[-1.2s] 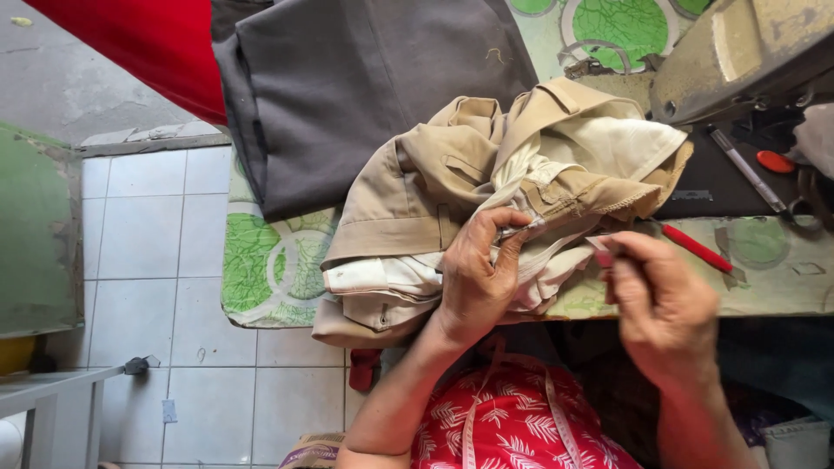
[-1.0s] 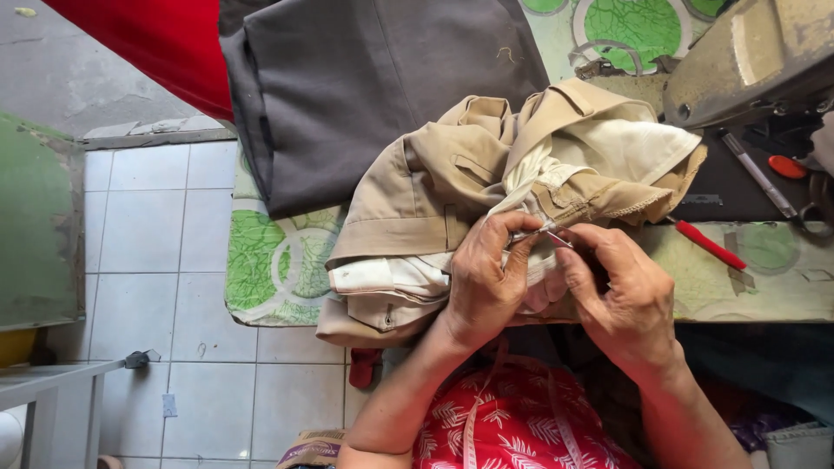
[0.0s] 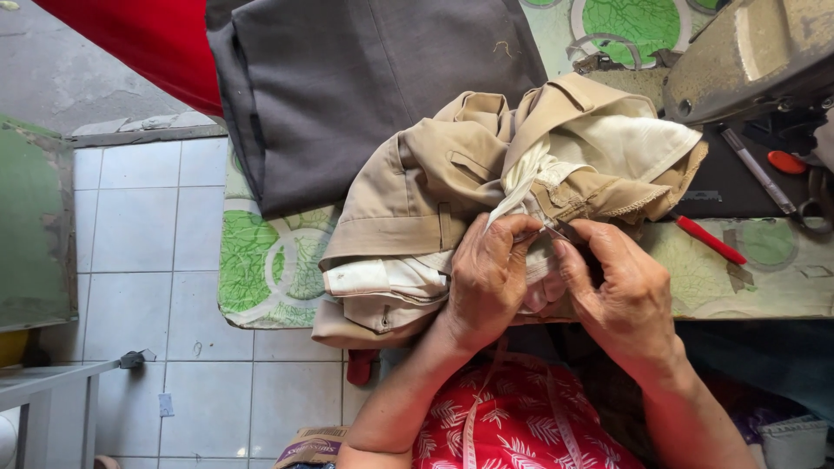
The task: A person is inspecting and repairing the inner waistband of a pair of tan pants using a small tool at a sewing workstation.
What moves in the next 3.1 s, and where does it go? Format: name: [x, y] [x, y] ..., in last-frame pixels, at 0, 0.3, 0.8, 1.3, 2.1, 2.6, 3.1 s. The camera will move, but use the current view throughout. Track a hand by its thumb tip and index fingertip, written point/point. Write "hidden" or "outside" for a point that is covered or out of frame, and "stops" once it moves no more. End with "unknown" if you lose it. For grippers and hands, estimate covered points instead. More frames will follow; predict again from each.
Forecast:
tan pants with white lining: [506, 201] [505, 202] [509, 208] [507, 208] [497, 216] stops
small thread-cutting tool: [563, 236] [554, 233] [559, 233] [601, 235] [587, 226] [522, 287] [562, 280]
left hand: [531, 230]/[537, 225] [532, 228]/[534, 226] [536, 232]/[538, 230] [538, 237]/[536, 223] [469, 239]/[471, 223] [469, 249]/[482, 235] [505, 279]/[491, 237]
right hand: [560, 243]/[564, 228] [552, 242]/[549, 237] [557, 240]/[554, 240] [563, 230]/[586, 212] [557, 224]/[579, 191] [492, 268]/[495, 255] [526, 261]/[531, 256]

